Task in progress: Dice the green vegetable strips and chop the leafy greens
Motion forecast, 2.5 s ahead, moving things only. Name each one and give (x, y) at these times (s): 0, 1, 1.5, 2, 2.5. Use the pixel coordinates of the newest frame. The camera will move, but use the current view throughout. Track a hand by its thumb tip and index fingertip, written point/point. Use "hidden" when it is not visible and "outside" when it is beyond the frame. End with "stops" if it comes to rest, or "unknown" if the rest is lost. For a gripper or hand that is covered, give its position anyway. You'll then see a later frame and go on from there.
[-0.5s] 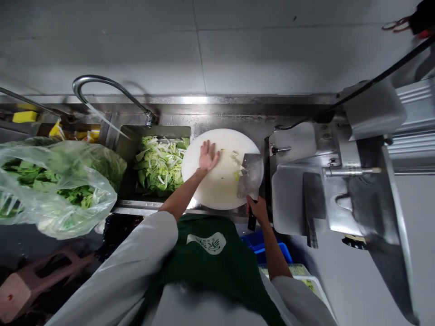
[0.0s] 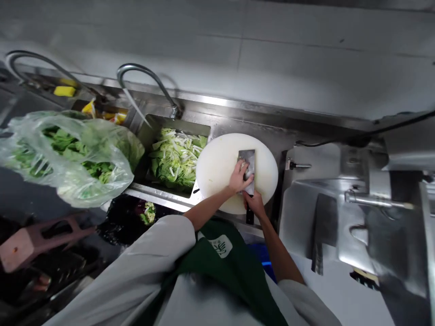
steel cleaver with black handle: (247, 174) (166, 208) (204, 165) (190, 168) (190, 168)
left hand: (252, 175)/(249, 164) (70, 219)/(74, 214) (90, 198)/(85, 198) (81, 182)/(82, 184) (72, 179)/(72, 178)
right hand: (242, 191)/(246, 196) (179, 211)/(184, 210) (210, 181)/(221, 179) (189, 170)/(198, 166) (152, 196)/(157, 195)

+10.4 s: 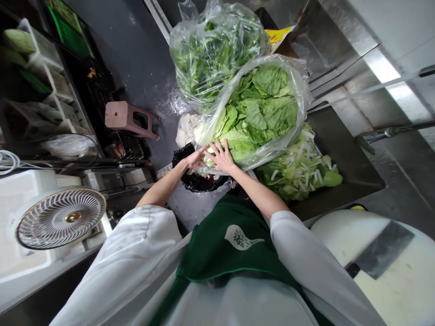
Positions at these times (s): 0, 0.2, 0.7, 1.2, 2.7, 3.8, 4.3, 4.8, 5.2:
steel cleaver with black handle: (382, 251) (382, 251) (382, 251) (382, 251) (382, 251) (382, 251) (376, 242) (381, 266) (385, 287)
open clear plastic bag of leafy greens: hidden (259, 113) (257, 113) (255, 117) (269, 137) stops
bunch of leafy greens with white stems: (231, 147) (231, 148) (230, 145) (230, 127) (350, 253) (360, 270) (353, 244) (378, 270) (379, 267)
right hand: (214, 167)/(203, 152) (212, 168)/(202, 153) (209, 158)/(204, 144) (227, 112)/(236, 101) outside (419, 284)/(410, 274) (352, 279)/(365, 270) unknown

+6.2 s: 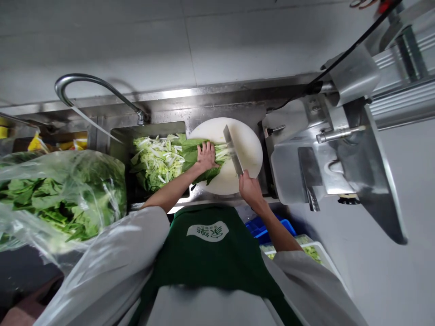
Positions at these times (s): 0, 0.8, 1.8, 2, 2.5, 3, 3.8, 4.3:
steel cleaver with black handle: (233, 151) (224, 143) (205, 146) (213, 159) (213, 159) (237, 170) (257, 178) (259, 174)
bunch of leafy greens with white stems: (203, 158) (206, 163) (203, 161) (202, 162) (215, 153) (215, 153) (218, 153) (201, 166)
left hand: (219, 165)/(213, 144) (216, 156)/(210, 139) (203, 154)/(199, 151) (209, 167)/(200, 152) (183, 169)/(172, 156) (217, 188)/(216, 184) (221, 153)/(210, 137) (205, 172)/(200, 159)
right hand: (241, 176)/(242, 176) (232, 161)/(233, 160) (216, 164)/(218, 164) (222, 174)/(224, 174) (223, 177)/(226, 178) (250, 192)/(252, 195) (261, 203)/(261, 204) (261, 196)/(261, 199)

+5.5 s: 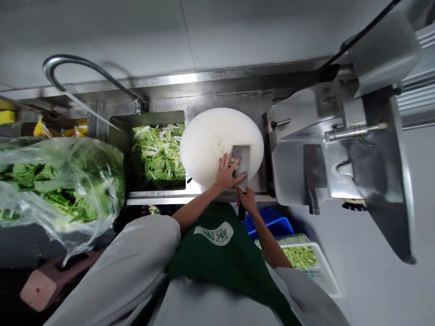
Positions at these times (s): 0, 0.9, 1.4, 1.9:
steel cleaver with black handle: (241, 168) (130, 217) (209, 154) (173, 172)
open clear plastic bag of leafy greens: (63, 190) (63, 190) (66, 197) (50, 199)
small pile of leaf and stem scraps: (235, 167) (115, 245) hidden hidden
left hand: (244, 175)/(239, 159) (77, 273)/(83, 265) (66, 232)/(56, 226) (46, 237)/(43, 228)
right hand: (236, 187)/(239, 193) (153, 224)/(160, 226) (207, 174)/(216, 169) (153, 175)/(158, 170)

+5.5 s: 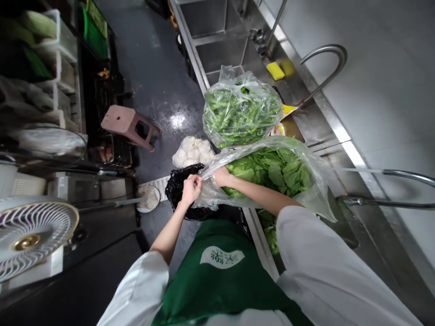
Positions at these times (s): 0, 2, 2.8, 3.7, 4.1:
open clear plastic bag of leafy greens: (268, 175) (265, 172) (264, 171) (258, 172) (258, 172)
bunch of leafy greens with white stems: (238, 179) (241, 179) (241, 182) (262, 166) (262, 175)
left hand: (201, 180)/(202, 182) (217, 175)/(218, 175) (229, 188)/(234, 178) (226, 183)/(229, 165) (272, 167)/(275, 160)
right hand: (214, 182)/(214, 178) (236, 185)/(230, 177) (230, 183)/(225, 173) (280, 165)/(277, 150) (275, 174)/(273, 159)

